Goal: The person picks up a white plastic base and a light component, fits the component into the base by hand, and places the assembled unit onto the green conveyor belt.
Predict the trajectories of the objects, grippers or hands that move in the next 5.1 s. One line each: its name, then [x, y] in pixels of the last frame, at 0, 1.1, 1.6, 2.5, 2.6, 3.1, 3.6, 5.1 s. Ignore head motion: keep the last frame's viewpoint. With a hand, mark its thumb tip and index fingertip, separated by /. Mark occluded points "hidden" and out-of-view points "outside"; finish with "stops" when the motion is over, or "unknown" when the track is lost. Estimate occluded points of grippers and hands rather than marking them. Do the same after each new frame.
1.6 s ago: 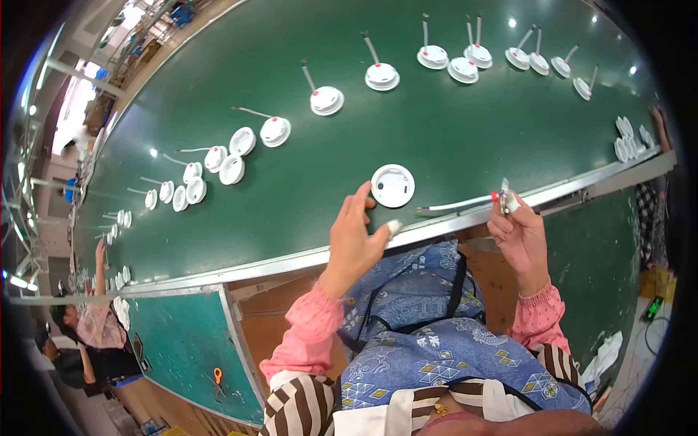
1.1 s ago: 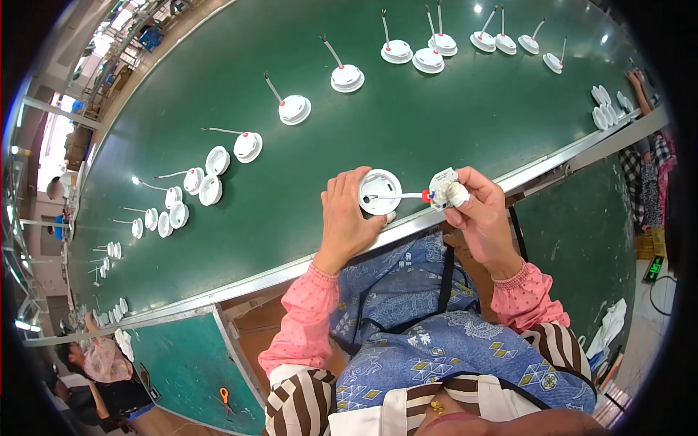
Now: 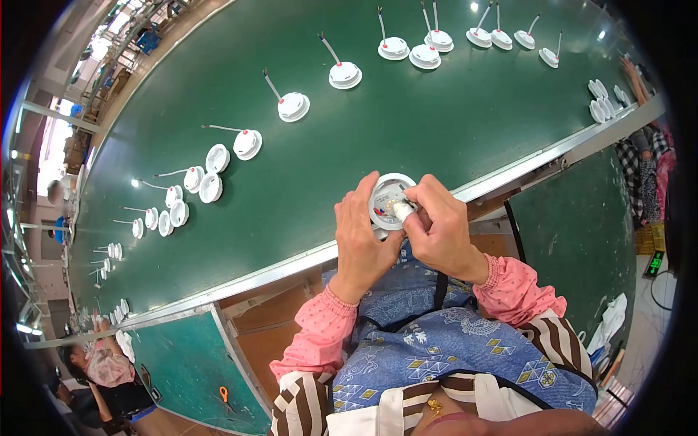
white round plastic base: [393, 201] [412, 214] [418, 226] [418, 260] [414, 254] [387, 246] [391, 247] [383, 243]
light component with wire: [390, 204] [416, 215] [428, 222] [413, 263] [410, 259] [389, 247] [390, 244] [383, 242]
left hand: [401, 221]/[375, 175] [395, 238]/[385, 197] [398, 250]/[406, 241] [394, 270]/[403, 270] [392, 270]/[400, 268] [383, 263]/[371, 230] [380, 251]/[372, 232] [374, 257]/[358, 229]
right hand: [410, 210]/[408, 200] [431, 218]/[433, 219] [440, 230]/[431, 194] [421, 285]/[398, 253] [419, 281]/[395, 245] [395, 263]/[368, 222] [400, 240]/[392, 224] [392, 238]/[387, 221]

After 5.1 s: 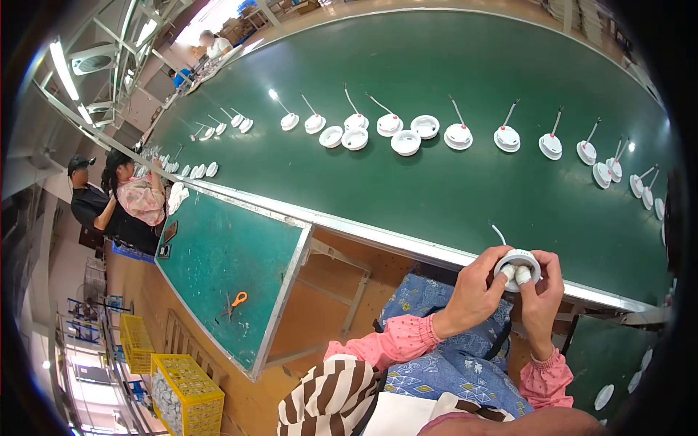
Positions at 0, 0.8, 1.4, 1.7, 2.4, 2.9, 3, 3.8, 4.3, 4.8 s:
white round plastic base: [517, 270] [524, 269] [519, 279] [518, 279] [530, 278] [534, 262] [536, 259] [539, 260] [537, 263] [538, 266]
light component with wire: [517, 270] [524, 269] [520, 276] [518, 276] [531, 276] [535, 260] [537, 256] [539, 257] [537, 261] [539, 263]
left hand: [503, 276]/[508, 249] [511, 275]/[516, 238] [511, 275]/[518, 253] [511, 272]/[518, 257] [521, 271]/[534, 253] [528, 255]/[538, 240] [530, 253]/[541, 236] [534, 250]/[541, 230] [528, 262]/[531, 246] [532, 264]/[537, 250]
right hand: [524, 271]/[529, 257] [529, 272]/[531, 258] [526, 276]/[528, 264] [523, 277]/[525, 265] [534, 274]/[536, 264] [541, 263]/[544, 252] [543, 261]/[543, 247] [544, 258]/[544, 246] [542, 260]/[542, 251] [547, 265]/[546, 256]

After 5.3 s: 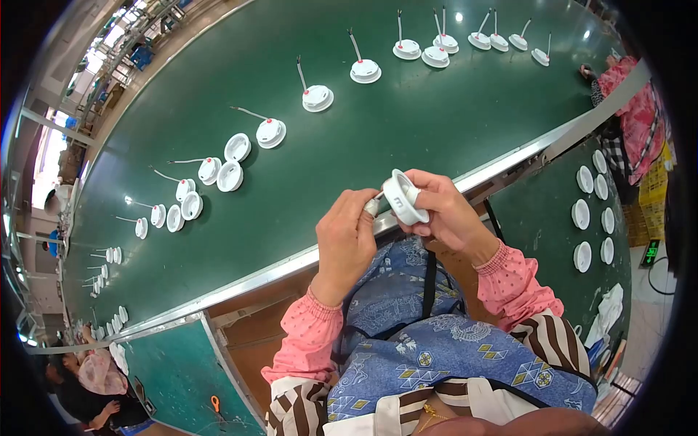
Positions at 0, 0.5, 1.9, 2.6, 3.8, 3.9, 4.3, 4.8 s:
white round plastic base: [405, 197] [401, 216] [357, 210] [309, 128] [310, 122] stops
light component with wire: [401, 197] [395, 213] [357, 208] hidden hidden hidden hidden hidden
empty white round plastic base: [174, 218] [174, 218] [174, 218] [174, 218] [174, 218] [174, 218] [183, 209] [196, 218]
left hand: [371, 209]/[375, 194] [360, 211]/[369, 206] [344, 216]/[343, 188] [311, 138]/[310, 110] [226, 243]/[222, 226] [202, 247]/[188, 232] [205, 218]/[171, 193] [218, 212]/[187, 196]
right hand: [407, 194]/[390, 189] [397, 186]/[382, 202] [372, 207]/[354, 185] [400, 198]/[388, 182] [398, 202]/[384, 190] [356, 203]/[344, 176] [258, 189]/[237, 151] [244, 201]/[223, 174]

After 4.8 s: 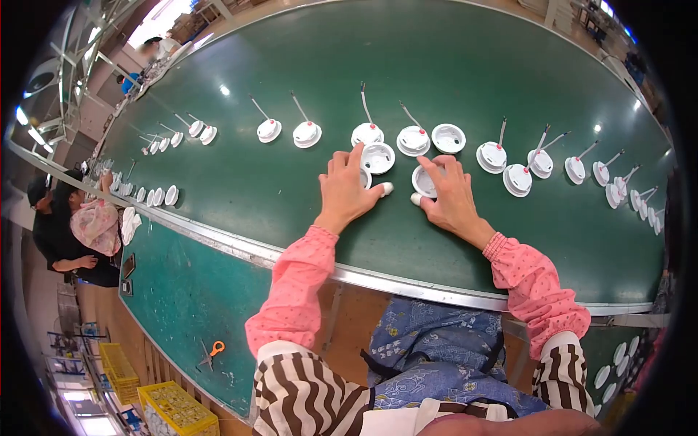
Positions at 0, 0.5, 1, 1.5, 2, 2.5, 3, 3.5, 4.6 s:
empty white round plastic base: [358, 178] hidden hidden hidden [234, 317] stops
empty white round plastic base: [377, 158] [378, 175] [251, 252] [231, 287] stops
empty white round plastic base: [428, 181] [442, 196] [442, 205] [259, 273] stops
empty white round plastic base: [448, 137] [448, 137] [448, 137] [448, 137] [448, 137] [452, 139] [393, 240] [285, 290] [213, 278]
left hand: [384, 188]/[359, 148] [387, 190]/[373, 154] [267, 259]/[234, 237] [242, 303]/[211, 289] [272, 320]/[263, 306] [344, 306]/[347, 292] [363, 284]/[357, 265] [274, 297]/[275, 281] [352, 234]/[355, 223]
right hand: [420, 200]/[422, 160] [436, 214]/[440, 175] [434, 220]/[436, 182] [267, 289]/[241, 263] [328, 247]/[310, 219] [440, 157]/[440, 112] [400, 256]/[371, 214] [390, 288]/[362, 253] [430, 260]/[424, 243]

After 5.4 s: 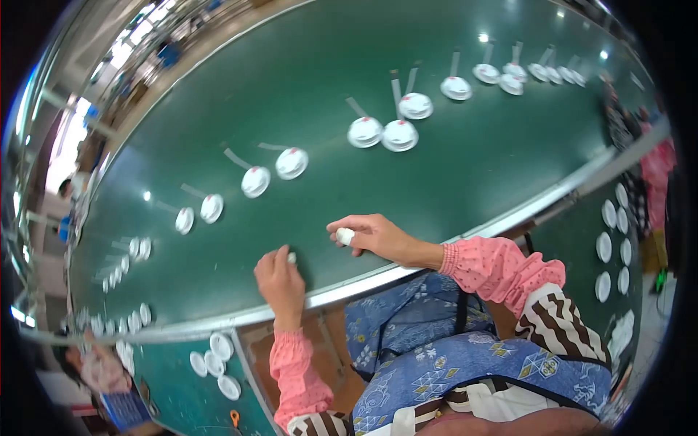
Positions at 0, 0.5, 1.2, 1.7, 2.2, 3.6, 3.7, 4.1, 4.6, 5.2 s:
left hand: [286, 262]/[286, 248] [341, 236]/[343, 213] [338, 228]/[372, 199] [333, 227]/[372, 184] [333, 260]/[376, 207] [268, 282]/[276, 268] [268, 282]/[275, 268] [269, 281]/[275, 268] [272, 275]/[281, 264] [294, 258]/[296, 247]
right hand: [340, 239]/[330, 233] [371, 204]/[348, 217] [377, 246]/[372, 208] [389, 288]/[378, 246] [385, 225]/[370, 186] [337, 213]/[322, 206] [342, 213]/[327, 207] [344, 210]/[335, 207] [343, 210]/[335, 208] [345, 203]/[343, 199]

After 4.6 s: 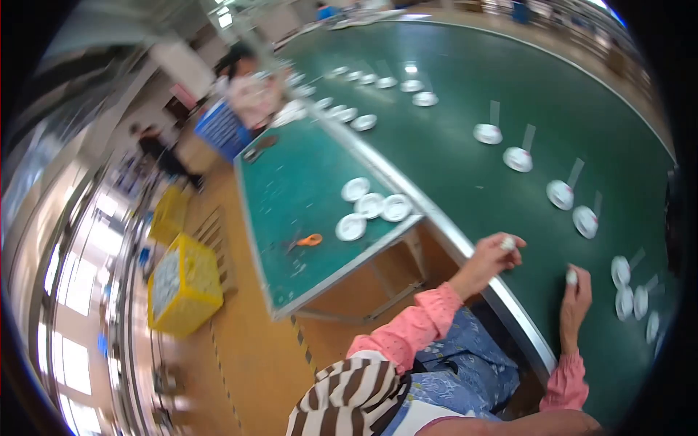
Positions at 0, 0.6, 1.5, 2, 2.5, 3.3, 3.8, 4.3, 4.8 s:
left hand: [511, 241]/[521, 244] [522, 252]/[529, 250] [536, 258]/[532, 254] [528, 254]/[525, 247] [517, 256]/[511, 262] [527, 254]/[517, 262] [537, 263]/[525, 272] [585, 313]/[566, 316] [592, 342]/[574, 341]
right hand: [573, 277]/[571, 269] [578, 276]/[579, 273] [583, 272]/[581, 271] [580, 272]/[580, 271] [579, 273]/[580, 270] [577, 272]/[577, 271] [583, 313]/[586, 312] [547, 430]/[548, 427] [523, 427]/[527, 422]

